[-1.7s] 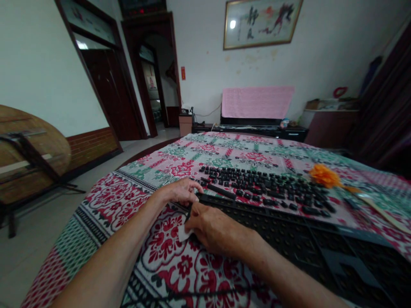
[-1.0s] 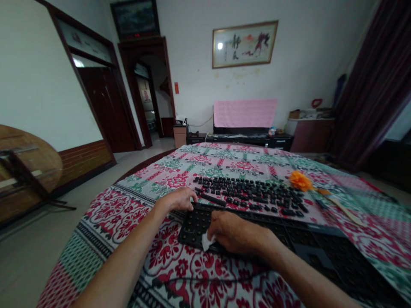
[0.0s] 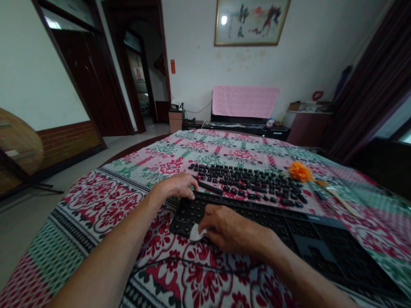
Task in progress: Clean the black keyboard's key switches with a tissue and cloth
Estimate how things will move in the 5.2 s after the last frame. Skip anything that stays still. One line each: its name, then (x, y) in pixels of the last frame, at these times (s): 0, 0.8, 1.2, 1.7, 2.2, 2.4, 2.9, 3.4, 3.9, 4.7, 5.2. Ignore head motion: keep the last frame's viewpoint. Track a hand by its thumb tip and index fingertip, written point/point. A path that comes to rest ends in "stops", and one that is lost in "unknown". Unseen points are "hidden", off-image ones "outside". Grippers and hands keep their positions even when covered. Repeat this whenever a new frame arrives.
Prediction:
white tissue: (196, 233) (204, 228) (204, 227) (212, 234) (202, 229) (208, 222) (218, 233) (220, 238) (237, 244) (255, 246) (249, 243)
left hand: (191, 198)/(198, 193) (192, 198)/(198, 193) (192, 198)/(197, 193) (192, 198)/(198, 193) (193, 198)/(197, 193) (192, 198)/(197, 193) (193, 198)/(198, 193) (193, 198)/(198, 193) (193, 197)/(197, 193) (192, 197)/(197, 193) (225, 216)/(231, 211)
right hand: (209, 232)/(203, 238) (215, 228)/(210, 230) (213, 231)/(209, 233) (223, 232)/(215, 235) (212, 228)/(208, 232) (218, 220)/(210, 220) (231, 232)/(221, 233) (235, 236)/(225, 238) (252, 245)/(240, 244) (275, 253)/(263, 250) (265, 246)/(251, 242)

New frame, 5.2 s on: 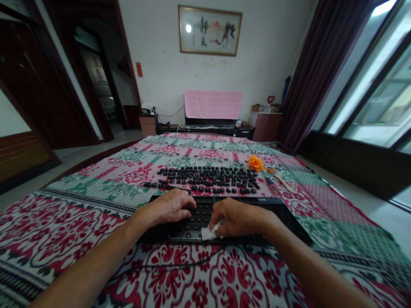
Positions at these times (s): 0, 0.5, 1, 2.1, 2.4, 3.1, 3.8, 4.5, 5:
white tissue: (210, 233) (231, 233) (238, 228) (279, 179) (278, 182) (281, 181) (285, 180) stops
orange cloth: (255, 163) (255, 163) (255, 163) (255, 163) (255, 163) (242, 164) (223, 165) (195, 186) (201, 187)
left hand: (188, 213)/(195, 208) (187, 212)/(193, 209) (188, 212)/(193, 210) (186, 212)/(192, 212) (186, 212)/(193, 212) (185, 212)/(192, 211) (196, 195)/(199, 189) (189, 187)/(190, 186) (197, 189)/(199, 187)
right hand: (220, 232)/(210, 231) (244, 233)/(235, 231) (248, 229)/(241, 229) (281, 177)/(284, 184) (282, 179)/(286, 184) unknown

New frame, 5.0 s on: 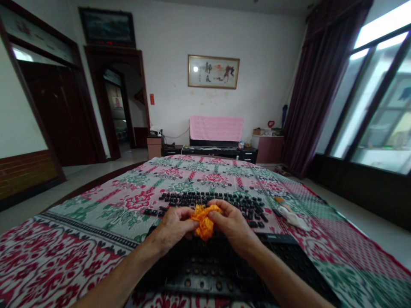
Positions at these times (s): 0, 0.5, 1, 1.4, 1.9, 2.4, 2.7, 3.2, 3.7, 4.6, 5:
orange cloth: (204, 220) (202, 224) (202, 215) (204, 213) (212, 226) (199, 208) (203, 208) (209, 221) (197, 248) (204, 234) (206, 236)
left hand: (200, 222)/(202, 220) (203, 225)/(208, 214) (194, 213)/(197, 213) (185, 210)/(190, 201) (208, 231)/(210, 214) (195, 208)/(196, 204) (196, 209)/(197, 204) (198, 217)/(200, 198) (208, 226)/(205, 201) (202, 234)/(212, 225) (204, 227)/(210, 227)
right hand: (209, 212)/(209, 204) (206, 223)/(198, 212) (215, 208)/(211, 206) (229, 194)/(225, 196) (221, 200)/(215, 204) (207, 219)/(199, 210) (211, 211)/(203, 209) (211, 214)/(205, 209) (204, 230)/(198, 223) (215, 208)/(213, 210) (216, 213)/(215, 210)

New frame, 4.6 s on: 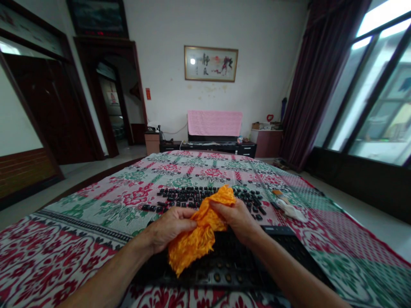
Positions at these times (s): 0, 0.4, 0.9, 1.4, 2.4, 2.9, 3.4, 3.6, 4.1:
orange cloth: (202, 228) (203, 230) (190, 234) (197, 217) (195, 219) (196, 213) (191, 230) (192, 236) (184, 234)
left hand: (199, 228)/(209, 218) (201, 221)/(207, 221) (194, 214)/(195, 207) (189, 213)/(197, 204) (200, 223)/(200, 219) (191, 231)/(208, 221) (149, 225)/(154, 221) (150, 226)/(157, 223) (145, 229)/(156, 224)
right hand: (212, 202)/(211, 204) (214, 207)/(213, 204) (196, 250)/(185, 227) (206, 221)/(196, 216) (208, 226)/(195, 217) (205, 220)/(195, 213) (202, 224)/(190, 227) (199, 232)/(191, 239) (191, 230)/(184, 236)

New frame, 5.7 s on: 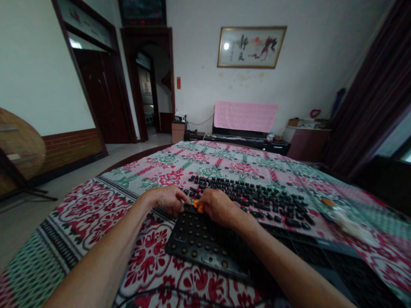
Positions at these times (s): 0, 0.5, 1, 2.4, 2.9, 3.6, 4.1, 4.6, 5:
orange cloth: (198, 205) (198, 211) (208, 212) (202, 213) (215, 215) (219, 216) (228, 217) (221, 216) (246, 221)
right hand: (205, 206)/(199, 210) (205, 210)/(200, 214) (214, 211)/(209, 215) (209, 214)/(205, 217) (223, 215)/(216, 216) (226, 215)/(223, 220) (237, 220)/(233, 224) (228, 217)/(224, 222) (258, 223)/(251, 225)

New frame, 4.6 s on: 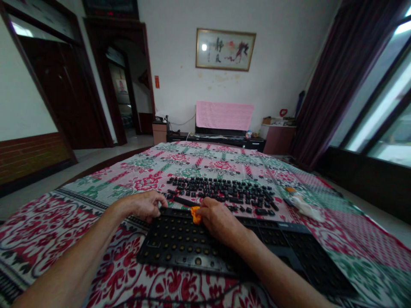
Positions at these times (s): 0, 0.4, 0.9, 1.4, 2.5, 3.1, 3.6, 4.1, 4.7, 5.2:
orange cloth: (196, 215) (219, 216) (233, 220) (218, 216) (245, 218) (238, 218) (246, 222) (237, 220) (257, 222) (270, 223)
left hand: (155, 214)/(166, 210) (156, 213)/(168, 206) (175, 213)/(182, 209) (175, 212)/(183, 209) (175, 213)/(182, 210) (194, 213)/(200, 211) (219, 222)/(223, 217) stops
right hand: (202, 215)/(199, 219) (230, 216)/(224, 219) (242, 218)/(236, 222) (228, 217)/(221, 219) (255, 220)/(245, 218) (251, 220)/(240, 220) (257, 223)/(249, 225) (248, 222)/(241, 224) (270, 227)/(260, 227) (279, 228)/(268, 226)

